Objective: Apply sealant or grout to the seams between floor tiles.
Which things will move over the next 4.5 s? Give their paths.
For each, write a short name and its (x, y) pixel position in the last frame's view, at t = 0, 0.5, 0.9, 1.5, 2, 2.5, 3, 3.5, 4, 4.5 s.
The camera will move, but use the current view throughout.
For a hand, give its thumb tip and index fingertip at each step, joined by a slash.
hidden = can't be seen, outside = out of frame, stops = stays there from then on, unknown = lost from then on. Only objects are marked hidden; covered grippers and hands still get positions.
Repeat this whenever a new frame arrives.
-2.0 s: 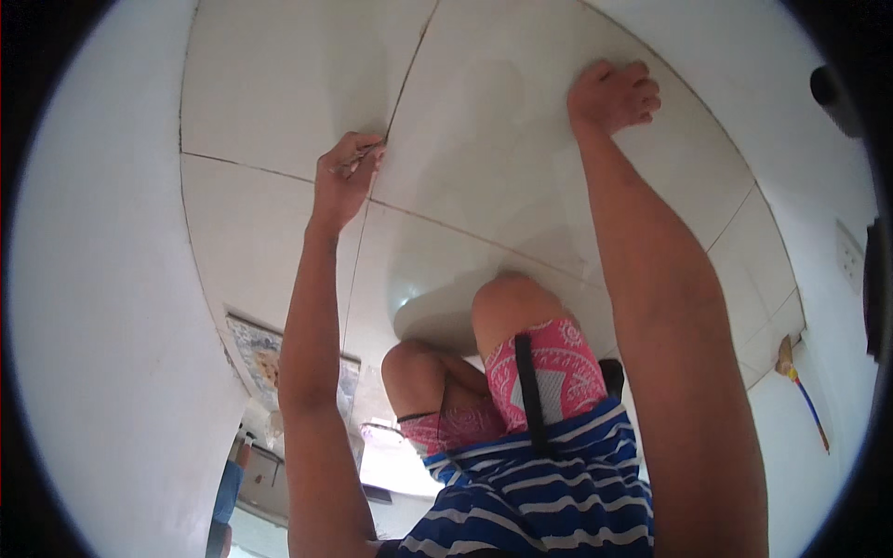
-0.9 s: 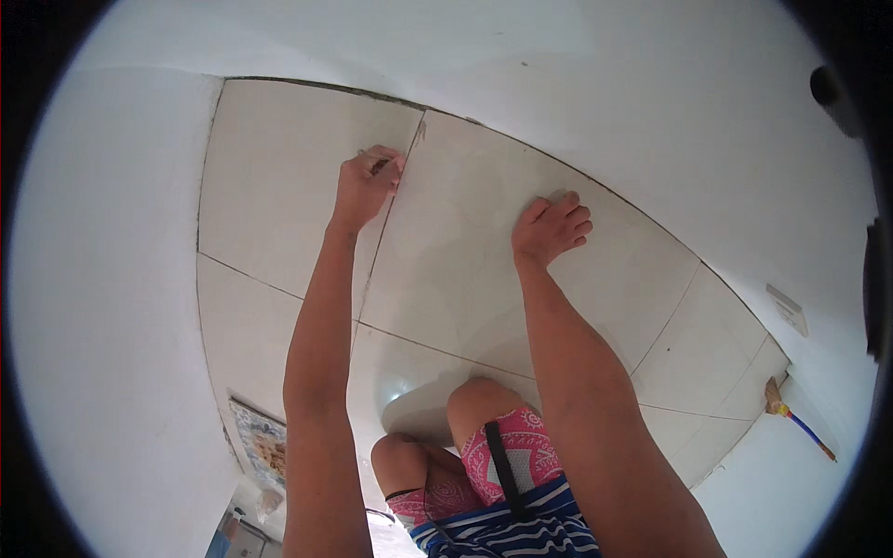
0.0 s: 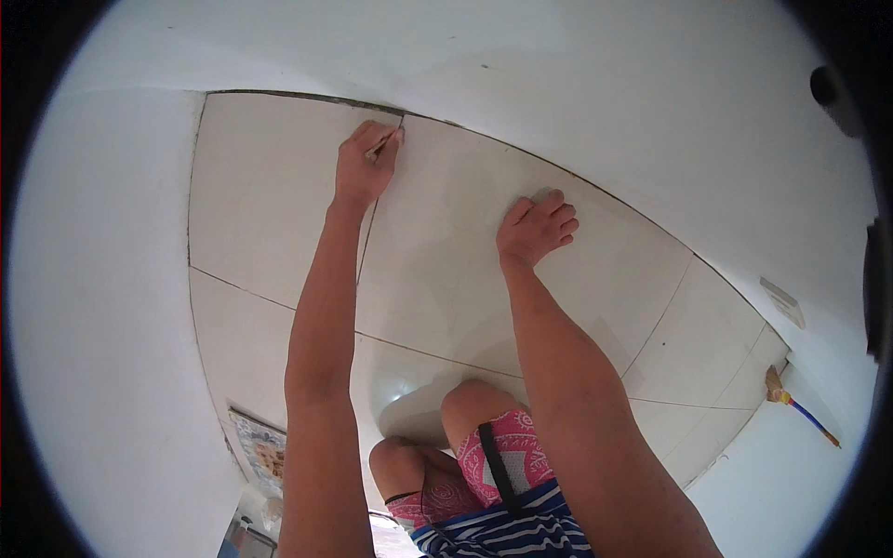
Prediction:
long metal nail: (384, 141) (378, 134) (386, 138) (381, 134) (370, 137) (362, 202) (372, 126) (360, 190) (357, 207) (362, 149)
left hand: (395, 138)/(397, 132) (393, 126)/(395, 121) (396, 129)/(397, 125) (392, 133)/(394, 131) (383, 137)/(388, 133) (374, 188)/(378, 185) (385, 142)/(386, 144) (374, 183)/(374, 188) (372, 194)/(372, 197) (387, 146)/(389, 150)

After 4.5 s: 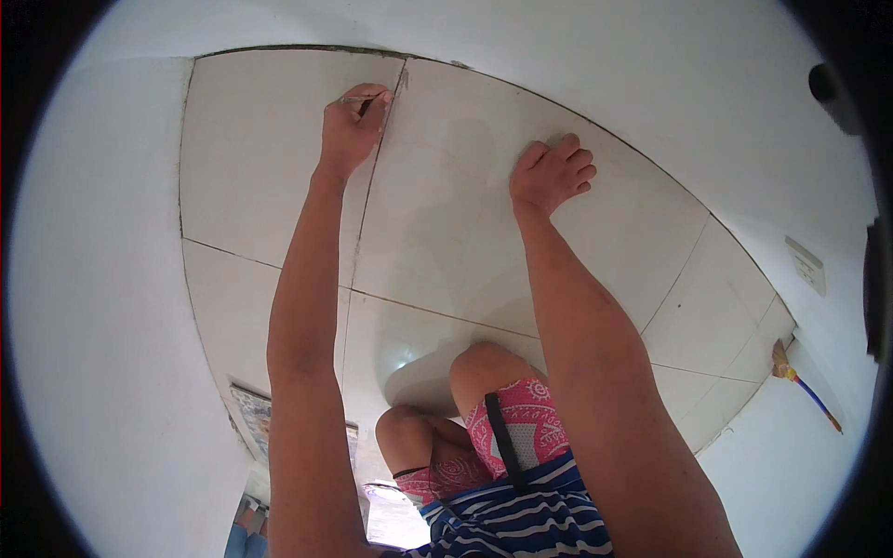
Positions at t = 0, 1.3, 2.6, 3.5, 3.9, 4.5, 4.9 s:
long metal nail: (360, 99) (358, 127) (358, 119) (359, 123) (345, 157) (352, 132) (375, 66)
left hand: (386, 94)/(388, 100) (373, 123)/(372, 132) (379, 122)/(381, 129) (376, 121)/(376, 127) (370, 148)/(370, 153) (376, 128)/(375, 134) (390, 70)/(390, 72)

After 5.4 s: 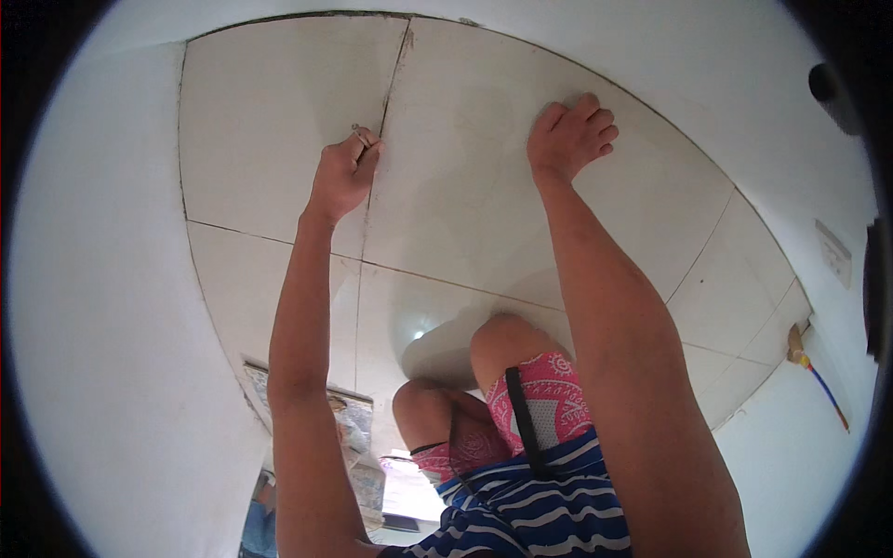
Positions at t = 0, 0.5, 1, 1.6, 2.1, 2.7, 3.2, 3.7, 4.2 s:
long metal nail: (364, 139) (330, 187) (338, 191) (343, 202) (342, 214) (342, 207) (340, 217) (340, 249) (333, 226)
left hand: (372, 152)/(373, 155) (349, 178)/(354, 175) (355, 190)/(359, 188) (360, 208)/(365, 205) (357, 214)/(361, 215) (357, 213)/(366, 215) (360, 219)/(362, 221) (361, 233)/(364, 236) (356, 228)/(361, 229)
right hand: (561, 108)/(580, 102) (569, 111)/(589, 104) (573, 102)/(589, 99) (568, 92)/(591, 79) (566, 89)/(587, 74) (571, 88)/(590, 75) (572, 87)/(589, 75) (571, 86)/(585, 79) (567, 83)/(582, 73)

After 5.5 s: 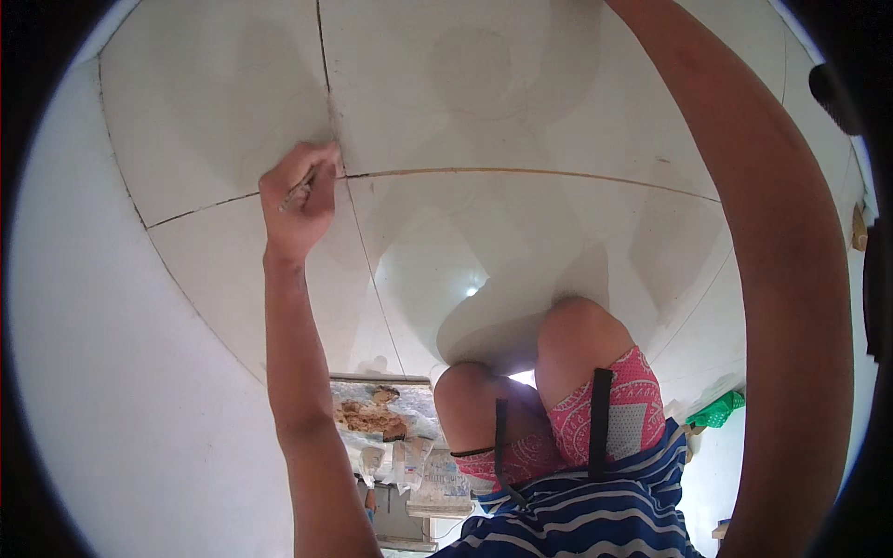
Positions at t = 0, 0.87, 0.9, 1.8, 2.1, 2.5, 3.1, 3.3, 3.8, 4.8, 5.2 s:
long metal nail: (303, 184) (267, 101) (267, 112) (286, 119) (286, 113) (280, 107) (293, 143) (296, 144) (285, 148) (297, 158) (296, 148)
left hand: (327, 151)/(330, 150) (294, 109)/(304, 110) (295, 105)/(305, 107) (311, 110)/(313, 102) (319, 98)/(322, 93) (318, 91)/(322, 90) (325, 118)/(326, 123) (327, 127)/(327, 131) (326, 134)/(330, 135) stops

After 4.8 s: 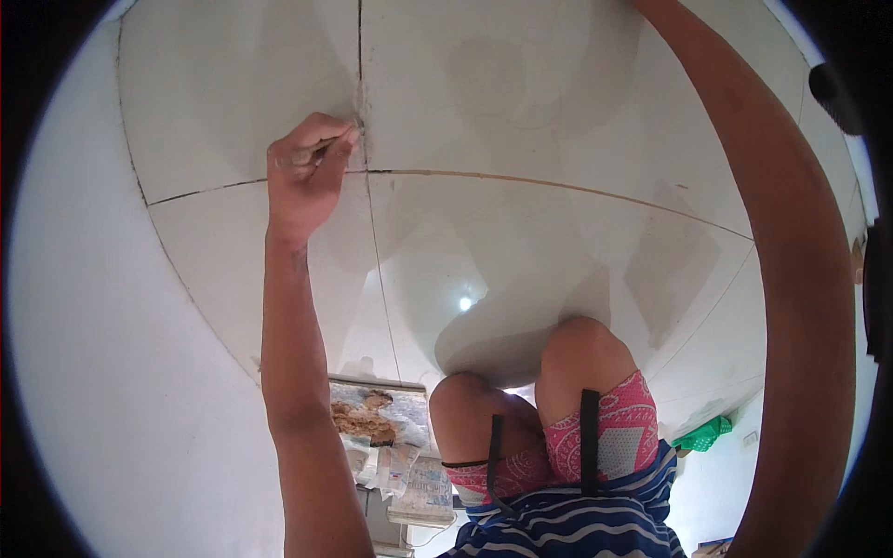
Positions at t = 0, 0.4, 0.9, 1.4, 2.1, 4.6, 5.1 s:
long metal nail: (315, 148) (315, 137) (306, 90) (309, 133) (306, 103) (311, 167) (307, 117)
left hand: (352, 125)/(354, 125) (346, 126)/(354, 128) (348, 85)/(348, 92) (346, 117)/(351, 123) (343, 101)/(347, 105) (345, 126)/(352, 127) (352, 107)/(354, 111)

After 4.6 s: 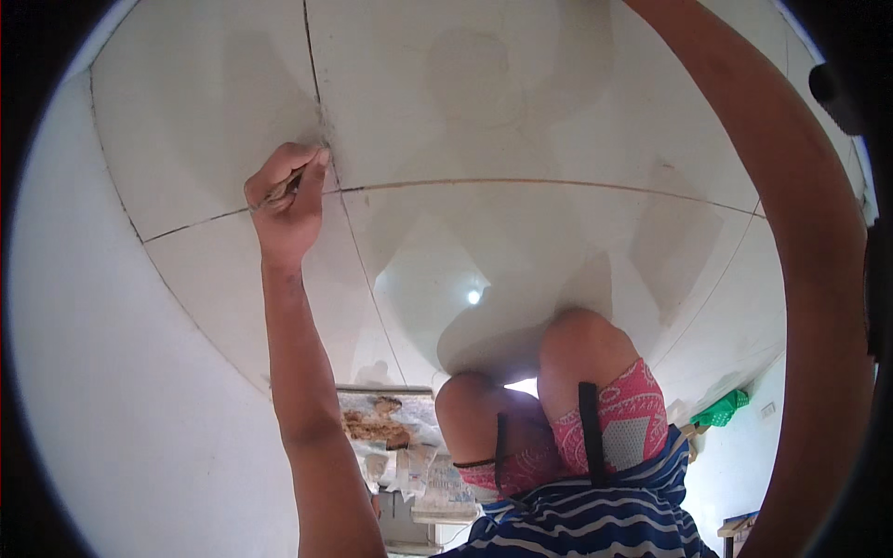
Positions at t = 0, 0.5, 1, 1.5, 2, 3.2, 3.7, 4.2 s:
long metal nail: (283, 187) (273, 139) (278, 122) (175, 235) (187, 243) (231, 182) (240, 197) (251, 198)
left hand: (310, 142)/(317, 142) (315, 123)/(317, 126) (318, 104)/(325, 108) (173, 204)/(176, 202) (181, 215)/(186, 209) (223, 168)/(208, 175) (233, 184)/(210, 189) (237, 183)/(206, 183)

